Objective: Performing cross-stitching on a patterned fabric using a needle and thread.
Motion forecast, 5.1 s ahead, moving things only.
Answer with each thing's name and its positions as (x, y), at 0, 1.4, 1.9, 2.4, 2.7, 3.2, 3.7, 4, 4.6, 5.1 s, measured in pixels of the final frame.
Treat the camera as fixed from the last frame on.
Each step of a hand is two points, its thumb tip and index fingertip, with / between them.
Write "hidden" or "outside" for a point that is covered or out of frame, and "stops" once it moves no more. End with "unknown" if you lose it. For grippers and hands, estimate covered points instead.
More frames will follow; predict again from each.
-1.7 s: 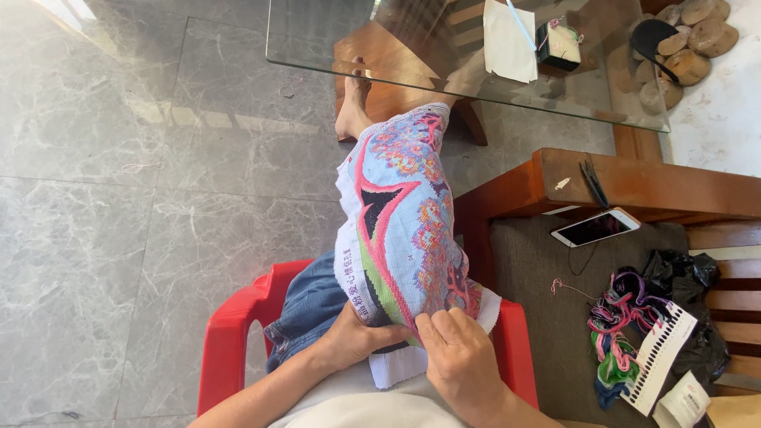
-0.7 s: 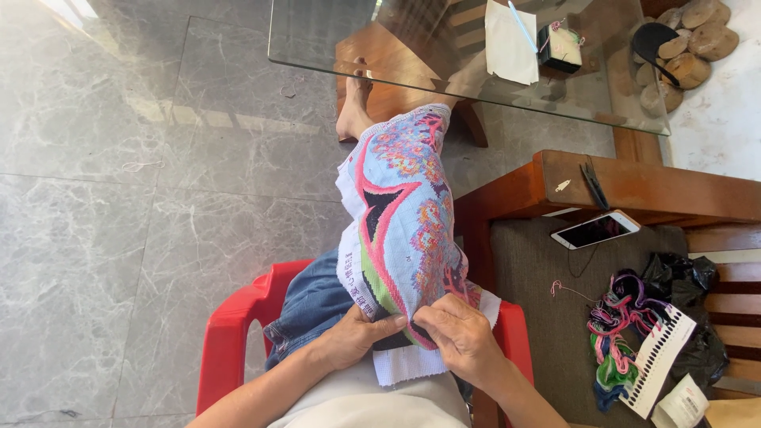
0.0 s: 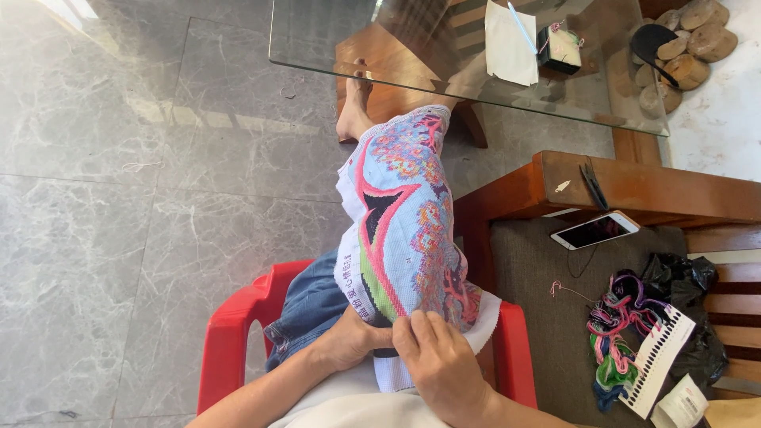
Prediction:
left hand: (412, 339)/(421, 297) (409, 326)/(417, 293) (412, 328)/(413, 295) (411, 325)/(416, 299) (409, 320)/(420, 304) (410, 320)/(422, 303) (411, 322)/(419, 298) (410, 323)/(422, 301) (410, 317)/(416, 294) (413, 328)/(422, 302)
right hand: (406, 326)/(403, 319) (431, 327)/(422, 316) (428, 325)/(418, 321) (429, 322)/(422, 320) (422, 321)/(418, 319) (423, 320)/(422, 324) (422, 321)/(419, 321) (423, 327)/(420, 321) (426, 319)/(416, 317) (427, 322)/(423, 319)

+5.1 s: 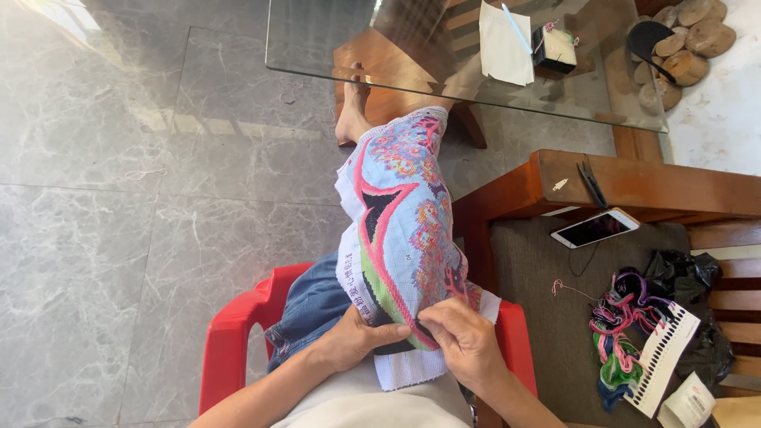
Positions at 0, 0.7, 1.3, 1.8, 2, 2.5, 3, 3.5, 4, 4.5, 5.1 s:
patterned cross-stitch fabric: (404, 240) (405, 242) (403, 241) (403, 241) (404, 241) (404, 242) (410, 242) (424, 242) (417, 222) stops
needle with black thread: (416, 320) (423, 328) (431, 336) (421, 325) (422, 325) hidden hidden hidden (468, 281) (451, 304) (492, 314)
left hand: (411, 328)/(420, 302) (412, 338)/(418, 302) (412, 338)/(419, 310) (412, 339)/(420, 307) (412, 339)/(422, 308) (413, 335)/(416, 311) (338, 323)/(348, 312) (420, 327)/(437, 315) (438, 283)/(435, 273) (442, 276)/(441, 274) (444, 292)/(447, 284)
right hand: (424, 322)/(421, 319) (406, 342)/(400, 337) (447, 340)/(437, 337) (437, 331)/(426, 321) (439, 328)/(426, 321) (434, 326)/(420, 323) (445, 360)/(453, 330) (466, 363)/(448, 340) (474, 286)/(476, 277) (467, 327)/(459, 331) (515, 328)/(506, 328)

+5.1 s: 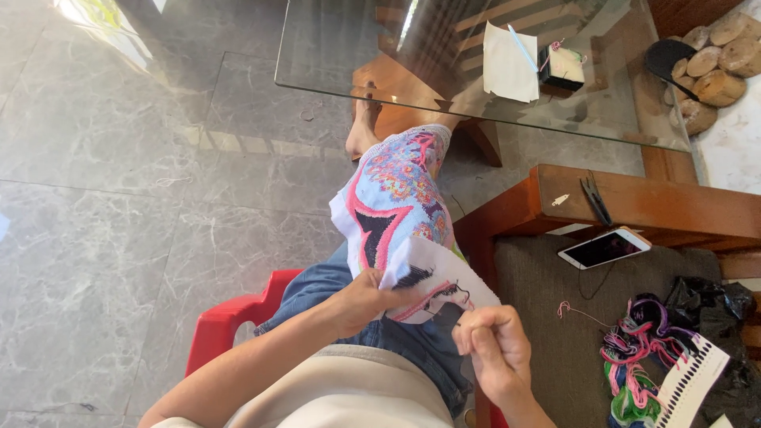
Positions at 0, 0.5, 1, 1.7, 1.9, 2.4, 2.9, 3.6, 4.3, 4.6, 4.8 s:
needle with black thread: (459, 317) (468, 311) (475, 313) (435, 305) (435, 304) (437, 303) (436, 302) (443, 295) (440, 298) (450, 288) (456, 284)
left hand: (421, 297)/(427, 290) (432, 296)/(433, 285) (429, 303)/(426, 285) (428, 300)/(429, 283) (427, 300)/(428, 284) (430, 298)/(428, 286) (433, 303)/(423, 300) (438, 315)/(434, 296) (438, 319)/(432, 296) (436, 316)/(430, 300) (431, 310)/(424, 304)
right hand: (480, 333)/(472, 333) (494, 318)/(488, 318) (507, 316)/(504, 315) (444, 316)/(440, 309) (447, 316)/(442, 308) (448, 310)/(443, 306) (436, 311)/(442, 307) (443, 311)/(443, 299) (445, 310)/(438, 301) (458, 288)/(454, 297) (466, 286)/(461, 282)

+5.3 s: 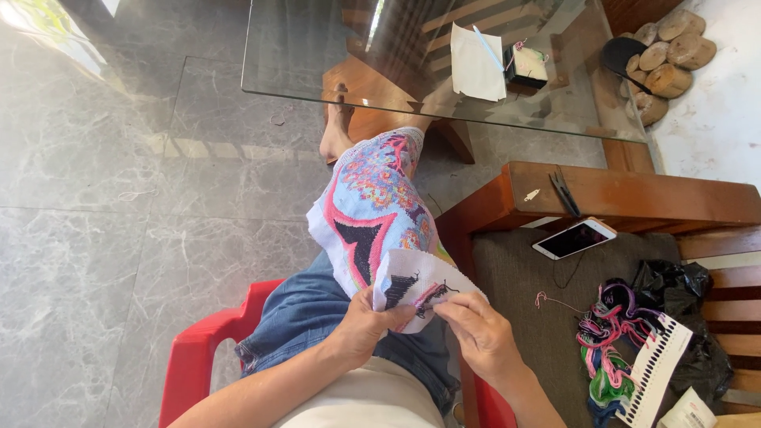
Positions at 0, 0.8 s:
needle with black thread: (432, 306) (416, 306)
right hand: (446, 318)/(437, 308) (430, 318)/(423, 320)

